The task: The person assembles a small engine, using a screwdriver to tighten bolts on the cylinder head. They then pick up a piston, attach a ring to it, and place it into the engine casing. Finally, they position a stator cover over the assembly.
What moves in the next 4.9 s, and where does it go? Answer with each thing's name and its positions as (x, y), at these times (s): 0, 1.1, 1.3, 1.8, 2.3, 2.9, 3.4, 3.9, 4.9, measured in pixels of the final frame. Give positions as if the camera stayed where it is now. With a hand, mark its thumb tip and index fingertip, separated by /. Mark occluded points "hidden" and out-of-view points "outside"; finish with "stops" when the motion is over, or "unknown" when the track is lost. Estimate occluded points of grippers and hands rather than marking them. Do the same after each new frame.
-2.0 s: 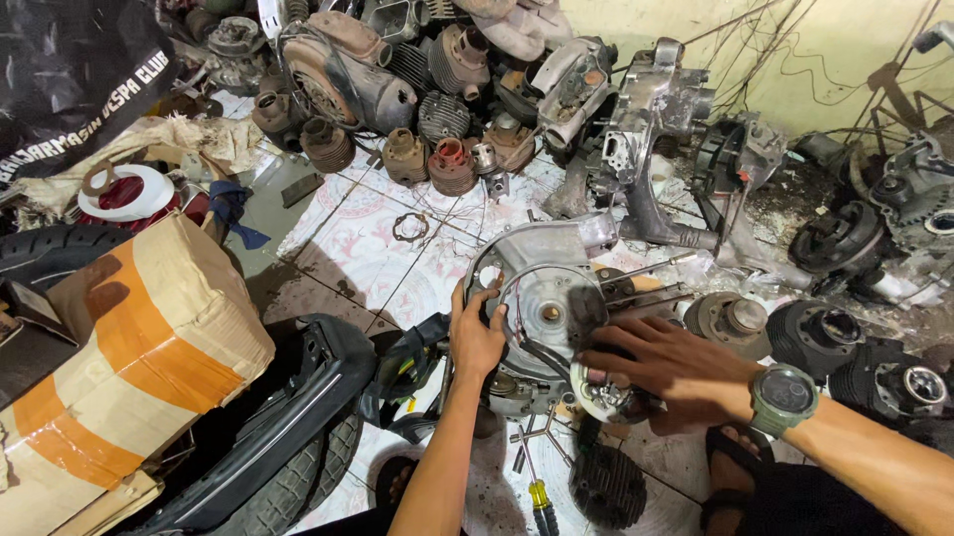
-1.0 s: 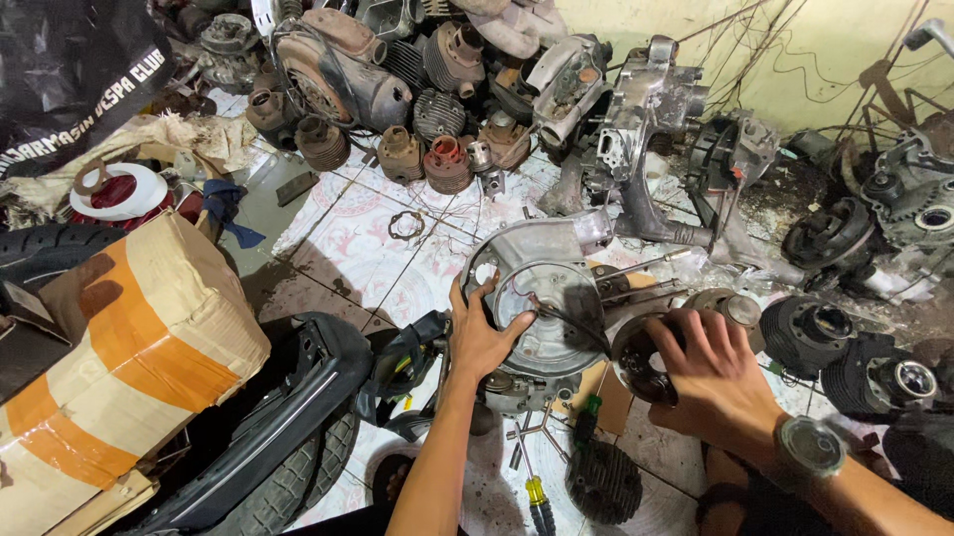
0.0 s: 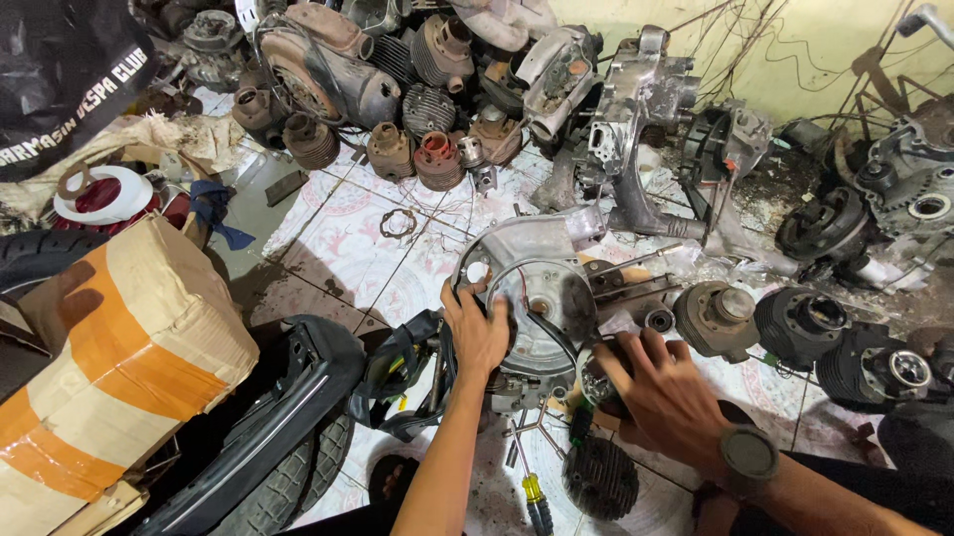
round stator plate with copper coils: (608, 378) (593, 361) (592, 355) (586, 351) (579, 351) (576, 351) (577, 350) (575, 346) (553, 325)
left hand: (501, 296)/(480, 293) (512, 297)/(478, 291) (511, 302)/(479, 292) (513, 286)/(480, 294) (527, 286)/(480, 295) (523, 291)/(487, 300) (531, 295)/(516, 302) (526, 286)/(513, 292) (485, 312)/(484, 287)
right hand: (619, 421)/(600, 347) (592, 403)/(600, 327) (583, 392)/(602, 316) (584, 393)/(594, 322) (585, 393)/(577, 323) (596, 387)/(581, 326) (582, 390)/(578, 320) (582, 382)/(581, 313) (555, 359)/(567, 298)

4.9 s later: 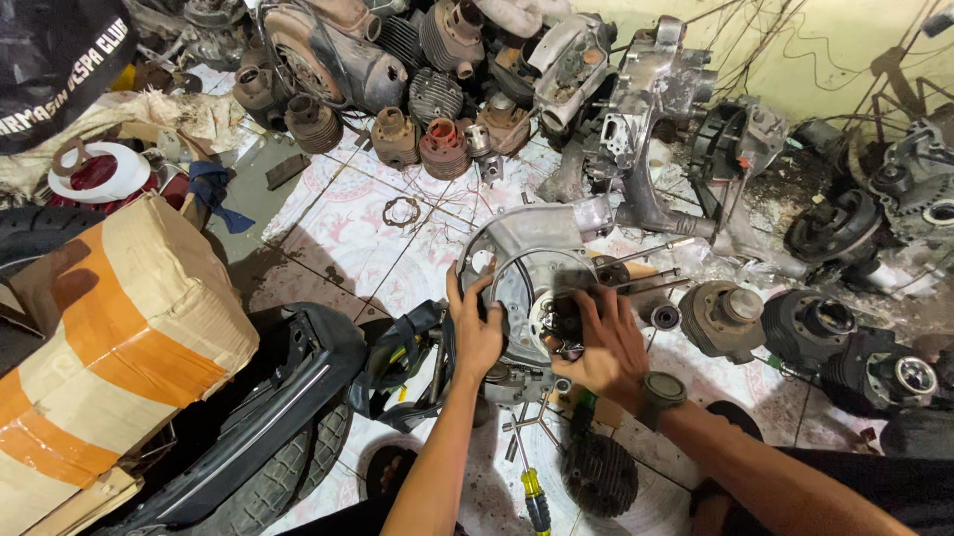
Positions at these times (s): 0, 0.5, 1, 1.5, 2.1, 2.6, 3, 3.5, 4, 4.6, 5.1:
round stator plate with copper coils: (560, 322) (546, 301) (537, 306) (537, 306) (540, 306) (548, 307) (545, 309) (538, 310) (537, 310) (538, 310) (548, 308)
left hand: (492, 306)/(491, 281) (486, 308)/(489, 288) (493, 310)/(490, 287) (499, 315)/(500, 282) (517, 326)/(513, 285) (521, 325)/(517, 284) (517, 322)/(516, 284) (517, 328)/(517, 283) (515, 326)/(515, 281) (524, 327)/(515, 282) (526, 329)/(519, 285)
right hand: (561, 356)/(576, 295) (537, 331)/(559, 276) (531, 332)/(540, 276) (538, 334)/(538, 276) (568, 331)/(544, 282) (588, 315)/(552, 285) (575, 330)/(542, 284) (562, 337)/(531, 290) (556, 329)/(530, 285) (562, 334)/(531, 287) (580, 349)/(585, 289)

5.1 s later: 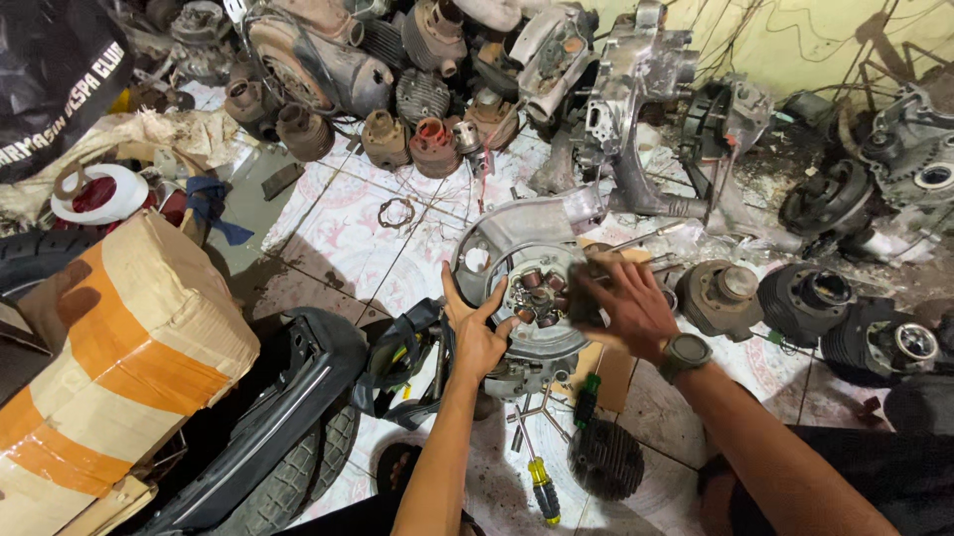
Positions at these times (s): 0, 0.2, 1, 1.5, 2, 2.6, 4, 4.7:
right hand: (573, 333)/(574, 274) (573, 326)/(566, 277) (575, 309)/(567, 268) (571, 310)/(566, 269) (574, 311)/(567, 274) (594, 377)/(593, 373) (568, 406)/(566, 402) (557, 261)/(566, 262)

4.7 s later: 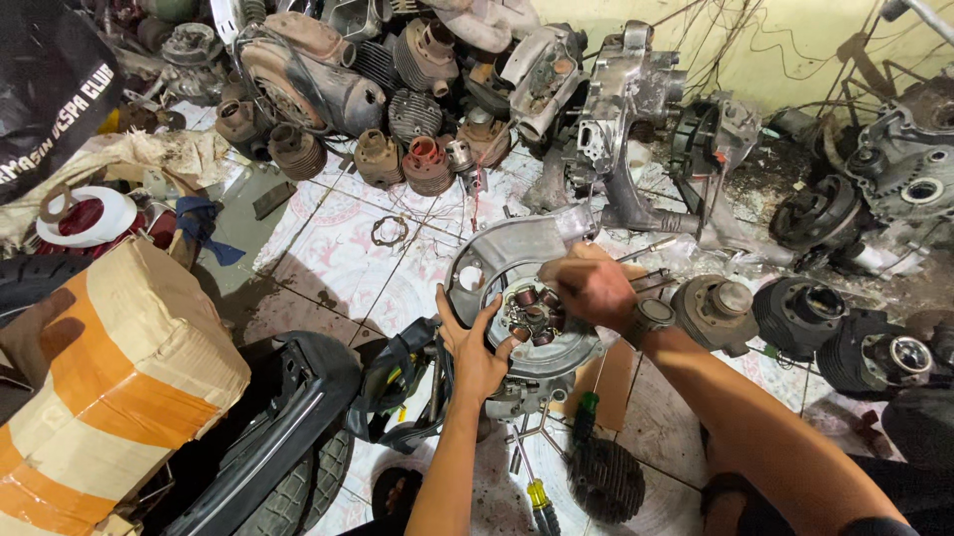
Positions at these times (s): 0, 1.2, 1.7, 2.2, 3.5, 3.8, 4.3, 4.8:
right hand: (552, 283)/(561, 284) (552, 276)/(549, 285) (550, 272)/(548, 282) (560, 271)/(546, 272) (588, 417)/(584, 397) (581, 406)/(586, 404) (559, 418)/(568, 406) (546, 438)/(547, 432)

